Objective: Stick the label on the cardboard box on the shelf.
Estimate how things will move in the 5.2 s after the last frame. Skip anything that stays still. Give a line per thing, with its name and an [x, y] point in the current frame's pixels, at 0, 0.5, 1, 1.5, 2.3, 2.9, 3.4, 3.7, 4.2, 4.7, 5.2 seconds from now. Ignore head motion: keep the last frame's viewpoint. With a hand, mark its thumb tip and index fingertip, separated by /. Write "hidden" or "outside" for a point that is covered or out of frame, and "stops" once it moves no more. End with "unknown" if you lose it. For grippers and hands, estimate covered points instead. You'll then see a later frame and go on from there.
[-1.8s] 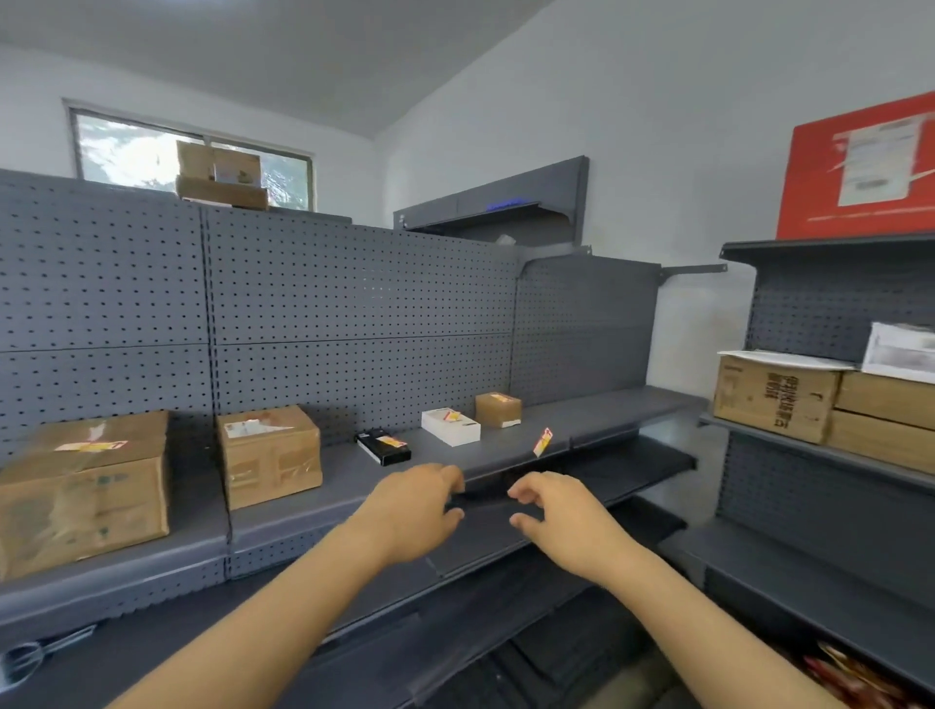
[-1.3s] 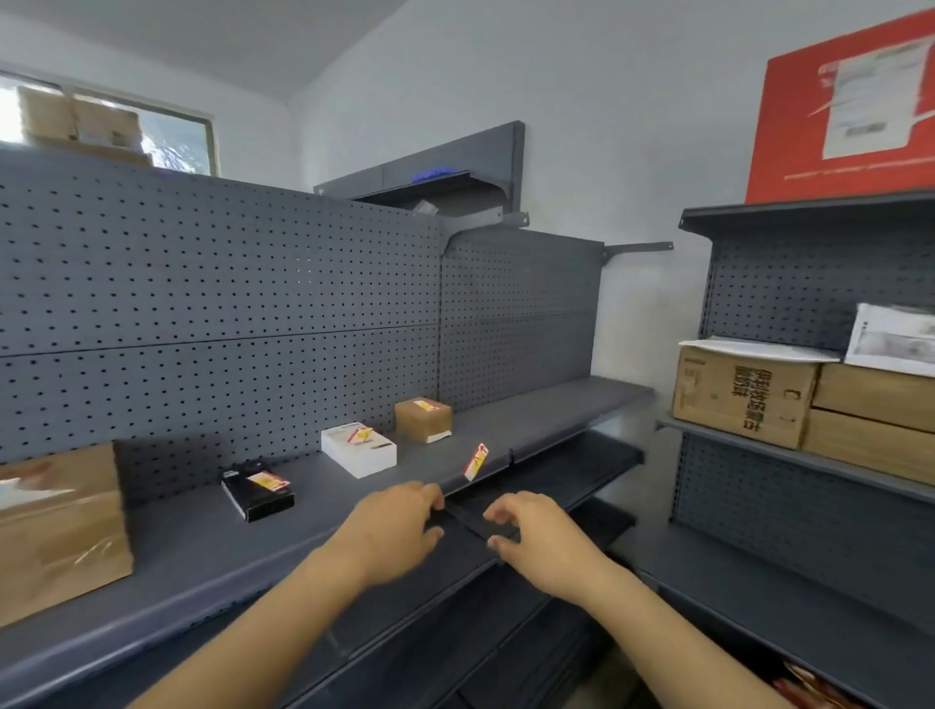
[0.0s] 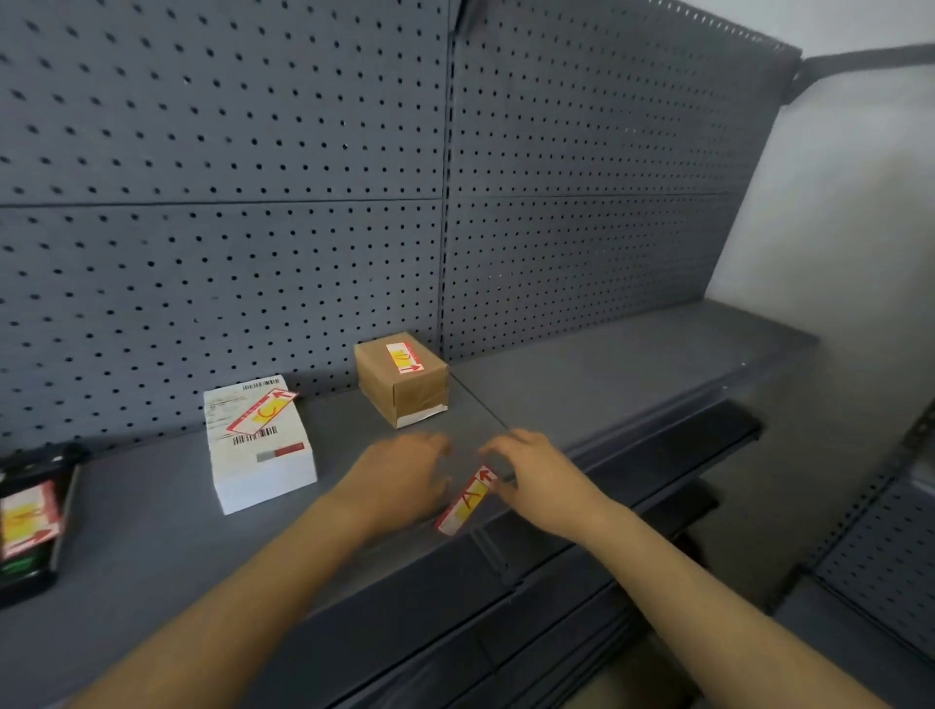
red and yellow label marked A: [467, 501] [470, 503] [419, 462] [164, 600] hidden hidden hidden hidden hidden hidden hidden
left hand: [454, 471]/[453, 443] [455, 453]/[454, 432] [373, 443]/[362, 426] [71, 621]/[45, 590] unknown
right hand: [493, 477]/[478, 447] [492, 463]/[477, 473] [441, 431]/[431, 439] [195, 539]/[150, 566] unknown

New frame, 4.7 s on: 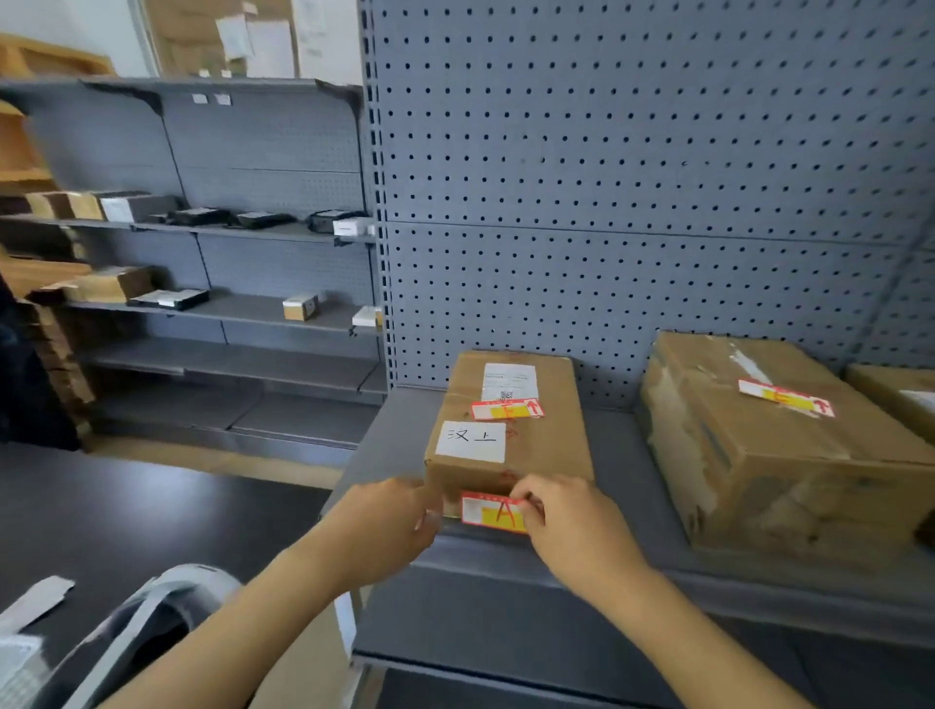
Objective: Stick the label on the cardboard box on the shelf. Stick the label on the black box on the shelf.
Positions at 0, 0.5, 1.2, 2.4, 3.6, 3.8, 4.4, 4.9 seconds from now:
red and yellow label marked A: [498, 513] [507, 534] [519, 534] [502, 546] hidden hidden hidden hidden
left hand: [441, 509]/[435, 517] [453, 553]/[476, 529] [443, 555]/[471, 534] [498, 521]/[508, 521] outside outside outside outside
right hand: [520, 496]/[506, 495] [529, 516]/[517, 518] [540, 519]/[529, 520] [545, 530]/[533, 511] outside outside outside outside

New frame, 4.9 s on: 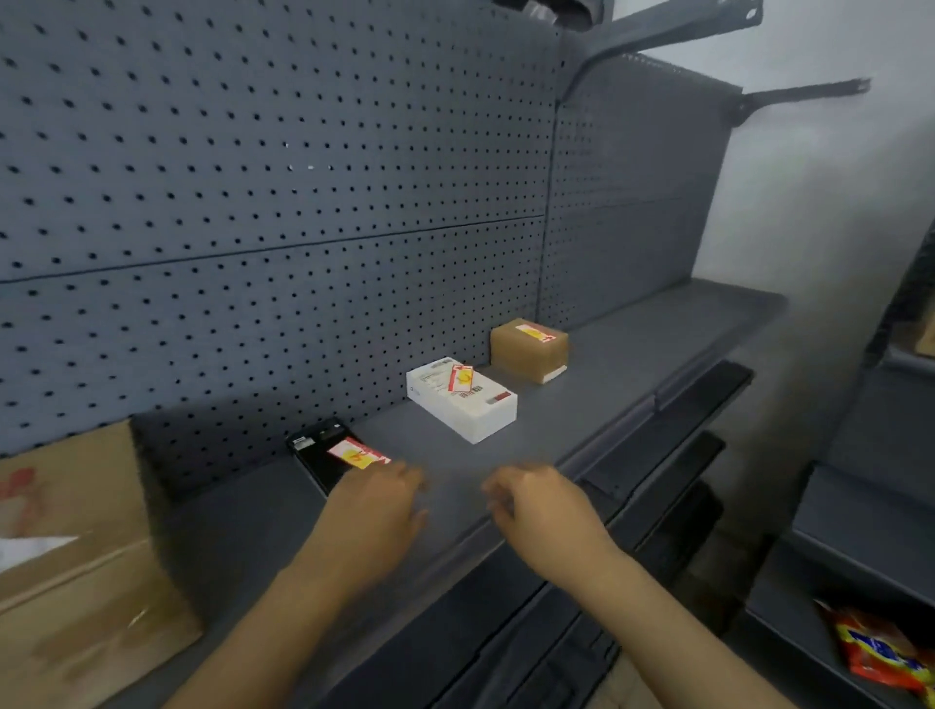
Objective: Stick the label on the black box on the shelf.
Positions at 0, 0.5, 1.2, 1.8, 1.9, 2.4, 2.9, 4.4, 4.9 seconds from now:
red and yellow label marked B: [361, 456] [361, 456] [360, 452] [260, 492] [194, 521] outside hidden hidden hidden
left hand: [432, 498]/[431, 476] [330, 496]/[324, 485] [318, 479]/[309, 460] [261, 522]/[255, 504] [203, 556]/[196, 537] unknown
right hand: [495, 492]/[485, 483] [388, 468]/[381, 460] [376, 438]/[367, 436] [278, 467]/[273, 475] [219, 490]/[210, 498] outside unknown

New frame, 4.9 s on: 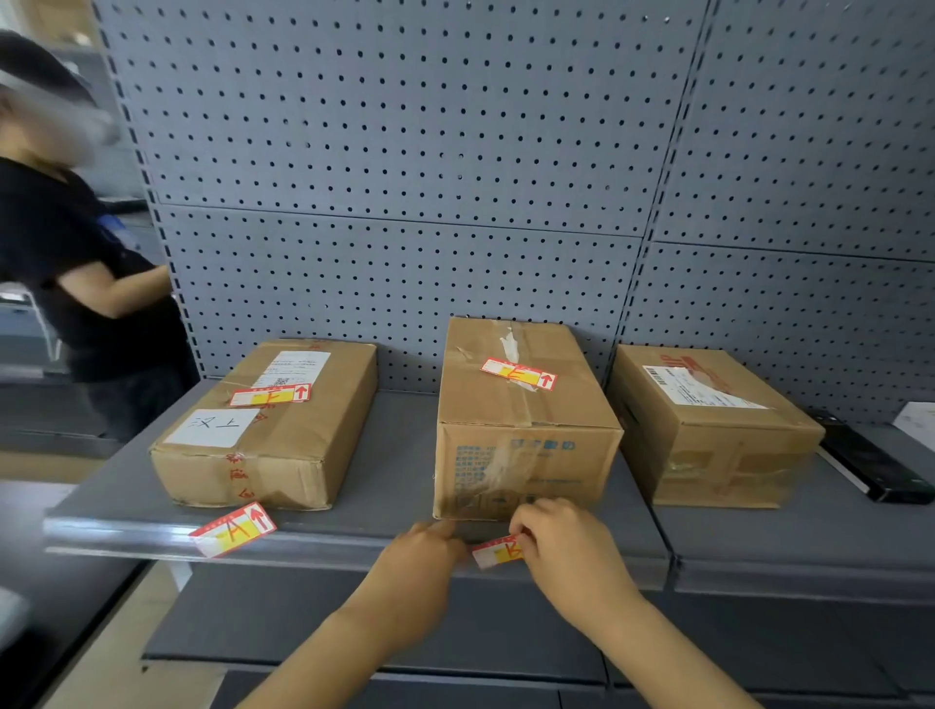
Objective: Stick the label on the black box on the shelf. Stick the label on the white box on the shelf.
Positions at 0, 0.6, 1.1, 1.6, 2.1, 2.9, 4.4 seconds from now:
left hand: [435, 559]/[468, 545] [462, 533]/[475, 520] [660, 547]/[661, 523] outside outside outside outside
right hand: [519, 521]/[507, 526] [549, 533]/[535, 520] [734, 569]/[725, 540] outside outside outside outside

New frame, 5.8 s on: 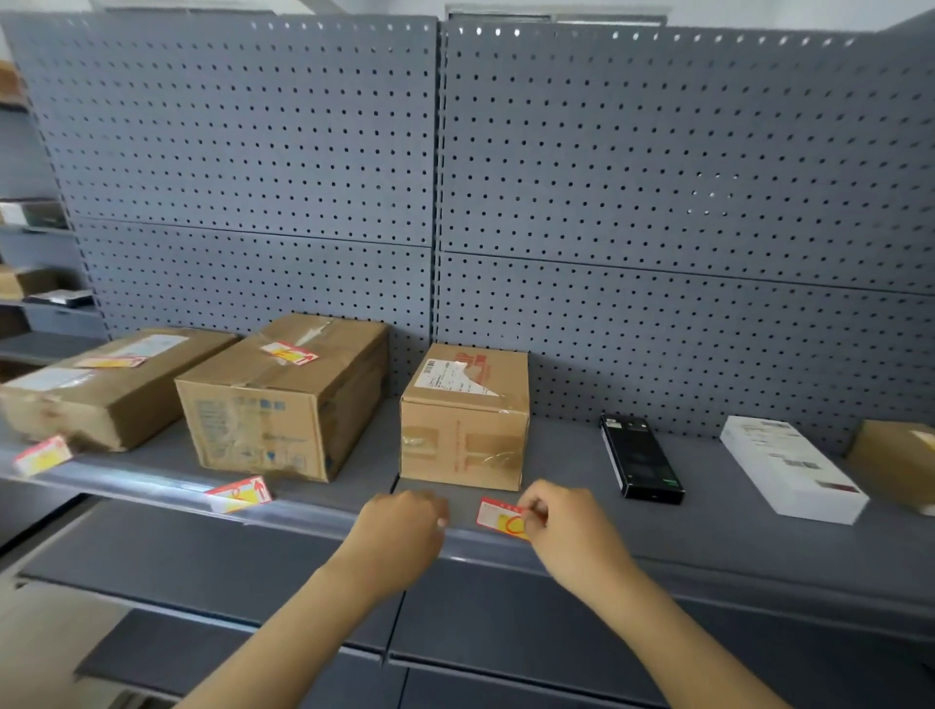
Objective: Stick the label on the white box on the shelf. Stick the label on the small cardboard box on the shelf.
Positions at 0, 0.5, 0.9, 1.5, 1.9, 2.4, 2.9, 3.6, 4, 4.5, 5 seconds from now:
red and yellow label marked C: [507, 519] [504, 530] [472, 536] [453, 537] [474, 533] stops
red and yellow label marked D: [926, 439] [926, 439] [926, 439] [926, 439] [926, 439] [926, 439] [926, 439] [926, 439] outside [914, 412] [784, 435]
left hand: [431, 513]/[439, 512] [440, 524]/[448, 528] [431, 538]/[448, 537] [414, 523]/[430, 526] [440, 498]/[453, 491] [644, 475]/[643, 462] [913, 483]/[904, 465] [912, 408]/[901, 405] [915, 400]/[905, 404] [885, 418]/[877, 415] [737, 433]/[729, 433]
right hand: [526, 511]/[517, 515] [524, 518]/[515, 523] [489, 516]/[480, 514] [473, 524]/[459, 510] [500, 499]/[491, 474] [700, 501]/[684, 479] outside outside outside [922, 408]/[919, 409] [789, 423]/[777, 423]

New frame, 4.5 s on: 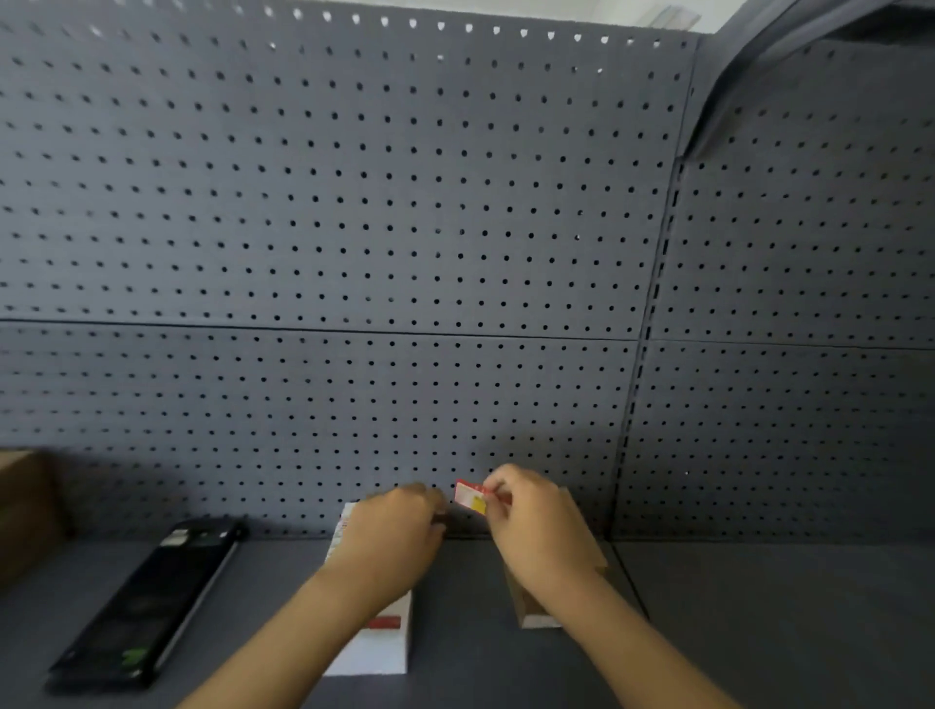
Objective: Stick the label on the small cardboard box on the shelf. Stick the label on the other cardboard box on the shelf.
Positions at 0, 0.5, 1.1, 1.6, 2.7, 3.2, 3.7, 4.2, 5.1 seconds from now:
red and yellow label marked D: [473, 498] [213, 584] outside outside outside outside outside hidden hidden
left hand: [441, 511]/[448, 503] [166, 583]/[187, 574] outside outside outside outside outside unknown
right hand: [487, 490]/[484, 491] [248, 554]/[234, 556] [28, 680]/[12, 669] outside outside outside outside outside outside

